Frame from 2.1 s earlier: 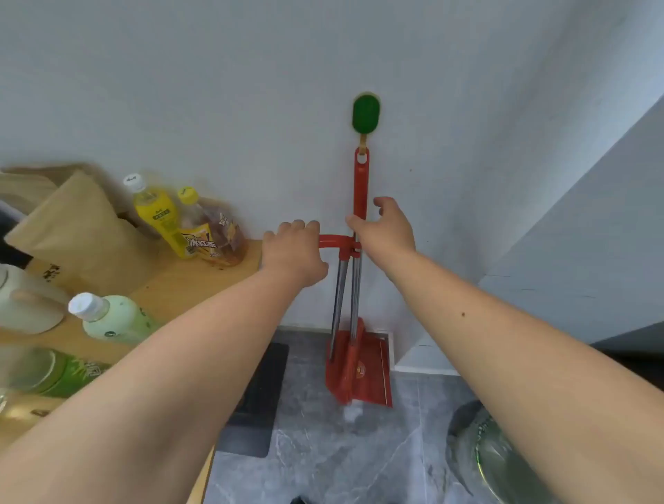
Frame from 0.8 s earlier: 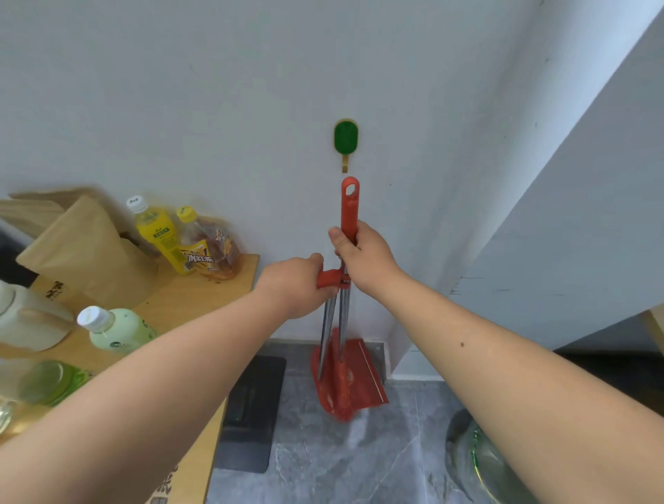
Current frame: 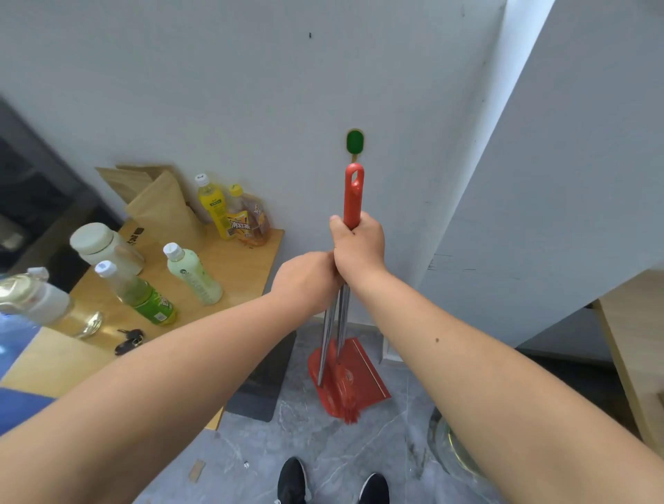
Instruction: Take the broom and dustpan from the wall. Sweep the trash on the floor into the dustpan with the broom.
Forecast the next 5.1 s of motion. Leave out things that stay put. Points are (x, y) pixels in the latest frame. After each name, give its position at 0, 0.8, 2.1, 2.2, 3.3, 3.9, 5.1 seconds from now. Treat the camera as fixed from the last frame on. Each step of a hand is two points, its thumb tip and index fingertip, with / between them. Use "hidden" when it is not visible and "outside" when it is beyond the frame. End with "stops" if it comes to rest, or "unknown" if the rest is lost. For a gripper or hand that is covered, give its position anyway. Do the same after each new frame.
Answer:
red broom with metal pole: (343, 307) (303, 398) outside outside outside outside outside
red long-handled dustpan: (336, 374) (275, 492) outside outside outside outside outside
paper and cardboard scraps: (197, 471) (197, 471) (197, 471) (197, 471) (197, 471) outside outside
left hand: (334, 274)/(333, 282) (272, 376)/(247, 384) outside outside outside outside outside
right hand: (337, 220)/(347, 234) (264, 317)/(295, 342) outside outside outside outside outside

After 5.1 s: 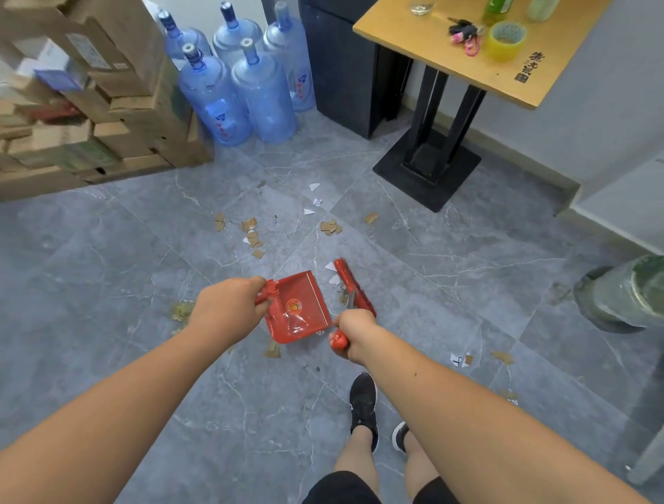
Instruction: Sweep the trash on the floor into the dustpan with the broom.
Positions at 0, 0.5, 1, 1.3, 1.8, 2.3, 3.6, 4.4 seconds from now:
red broom with metal pole: (352, 295) (387, 290) (556, 343) (662, 428) outside (662, 479) (359, 386) (291, 379)
red long-handled dustpan: (294, 307) (347, 303) (503, 336) (613, 404) outside (631, 454) (271, 377) (217, 385)
paper and cardboard scraps: (334, 279) (346, 315) (346, 315) (346, 315) (346, 315) (346, 315) (319, 362) (265, 378)
left hand: (269, 292)/(258, 296) (328, 283)/(312, 286) (496, 301)/(474, 298) (610, 363)/(587, 353) outside/(656, 411) (627, 410)/(604, 400) (257, 338)/(236, 343) (209, 342)/(185, 354)
right hand: (342, 332)/(335, 322) (389, 317)/(386, 309) (538, 371)/(542, 361) (636, 454)/(634, 435) outside (624, 503)/(611, 483) (324, 416)/(318, 403) (254, 401)/(247, 388)

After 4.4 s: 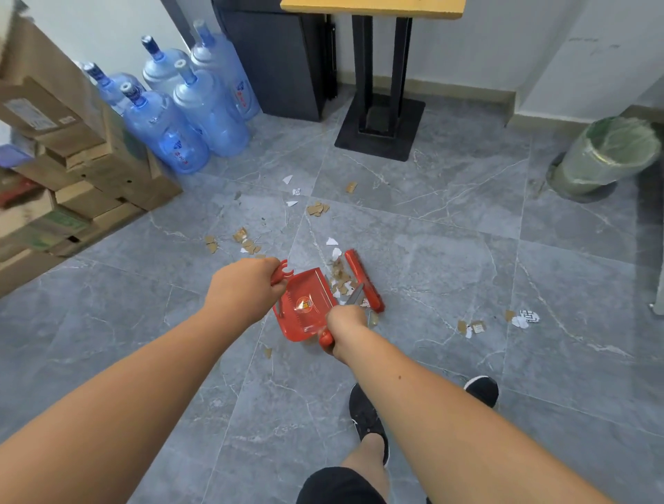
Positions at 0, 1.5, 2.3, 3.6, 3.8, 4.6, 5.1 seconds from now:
red broom with metal pole: (359, 291) outside (531, 366) (314, 393) (288, 390) (316, 277) (393, 191)
red long-handled dustpan: (303, 304) outside (474, 342) (206, 406) (178, 400) (187, 348) (315, 245)
paper and cardboard scraps: (342, 283) (583, 278) (510, 345) (328, 299) (324, 297) (342, 304) (342, 304)
left hand: (280, 273)/(265, 284) outside (457, 299)/(436, 297) (169, 380)/(148, 384) (139, 379)/(120, 385) (144, 327)/(128, 338) (260, 233)/(249, 243)
right hand: (334, 324)/(324, 314) outside (514, 415)/(508, 406) (306, 439)/(302, 435) (284, 434)/(281, 431) (328, 315)/(327, 313) (403, 213)/(402, 206)

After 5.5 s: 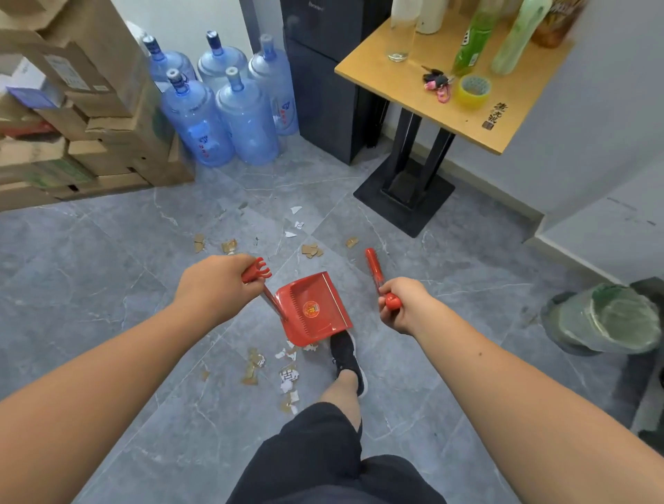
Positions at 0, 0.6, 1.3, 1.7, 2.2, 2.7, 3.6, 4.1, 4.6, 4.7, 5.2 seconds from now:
red broom with metal pole: (379, 279) (393, 212) (399, 197) (349, 205) (294, 258) (282, 265) (294, 160) (283, 159) (287, 162) (287, 167) (267, 216)
red long-handled dustpan: (310, 309) (330, 226) (352, 215) (303, 258) (233, 316) (225, 338) (242, 243) (251, 226) (254, 216) (252, 217) (235, 246)
paper and cardboard scraps: (287, 369) (287, 369) (287, 369) (287, 369) (300, 339) (298, 328) (303, 336) stops
left hand: (256, 274)/(242, 281) (290, 205)/(279, 211) (304, 218)/(294, 230) (263, 280)/(255, 291) (191, 354)/(185, 369) (180, 375)/(174, 392) (202, 277)/(200, 289) (215, 256)/(211, 264) (215, 245)/(209, 252) (212, 246)/(207, 253) (196, 278)/(193, 287)
right hand: (384, 296)/(381, 290) (405, 216)/(406, 212) (410, 219)/(405, 217) (360, 229)/(354, 226) (322, 273)/(317, 274) (315, 264)/(314, 257) (312, 163)/(310, 161) (301, 167)/(297, 167) (305, 171)/(303, 171) (305, 177)/(303, 176) (291, 220)/(288, 222)

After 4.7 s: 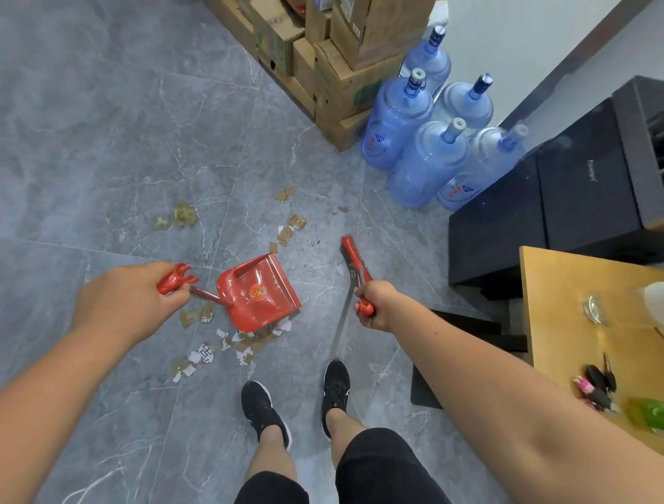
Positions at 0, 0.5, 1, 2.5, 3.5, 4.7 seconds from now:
red broom with metal pole: (359, 272) (288, 289) (196, 318) (258, 182) (274, 156) (153, 324)
red long-handled dustpan: (256, 293) (206, 302) (116, 335) (200, 215) (240, 175) (81, 370)
paper and cardboard scraps: (246, 343) (246, 343) (246, 343) (246, 343) (246, 343) (154, 379)
left hand: (187, 282)/(179, 280) (136, 293)/(127, 296) (62, 320)/(48, 326) (185, 191)/(173, 194) (228, 156)/(220, 160) (54, 352)/(46, 360)
right hand: (360, 300)/(360, 296) (296, 320)/(295, 315) (222, 344)/(218, 340) (269, 202)/(263, 193) (282, 187)/(278, 184) (178, 364)/(167, 365)

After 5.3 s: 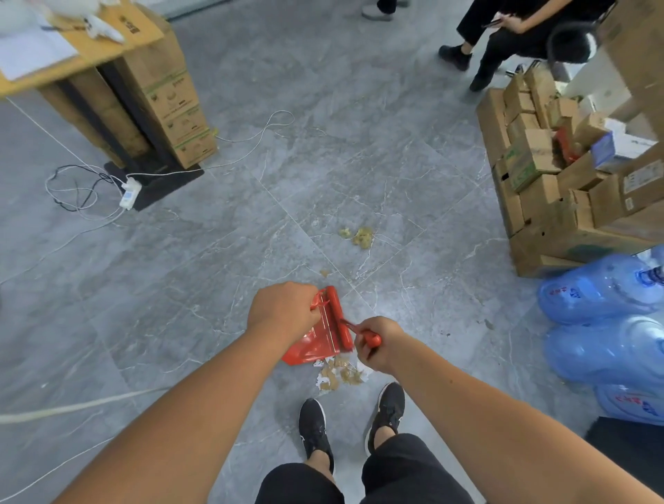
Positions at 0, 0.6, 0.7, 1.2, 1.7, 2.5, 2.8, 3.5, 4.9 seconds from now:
red broom with metal pole: (344, 323) (396, 229) (406, 209) (418, 160) (386, 183) (328, 287) (312, 319) (304, 339) (341, 387)
red long-handled dustpan: (315, 335) (362, 253) (376, 231) (396, 171) (367, 203) (289, 334) (255, 376) (253, 405) (237, 389)
paper and cardboard scraps: (338, 371) (338, 371) (338, 371) (338, 371) (338, 371) (329, 338) (318, 360) (318, 383) (293, 418)
left hand: (315, 303)/(308, 303) (357, 226)/(349, 228) (368, 205)/(361, 207) (382, 156)/(376, 159) (353, 189)/(347, 194) (266, 315)/(259, 324) (231, 354)/(223, 362) (219, 381)/(212, 394) (220, 339)/(211, 336)
right hand: (359, 337)/(359, 334) (407, 250)/(406, 243) (417, 230)/(417, 221) (428, 176)/(425, 171) (397, 202)/(394, 200) (351, 315)/(346, 316) (341, 350)/(334, 351) (339, 356)/(337, 354) (356, 439)/(358, 437)

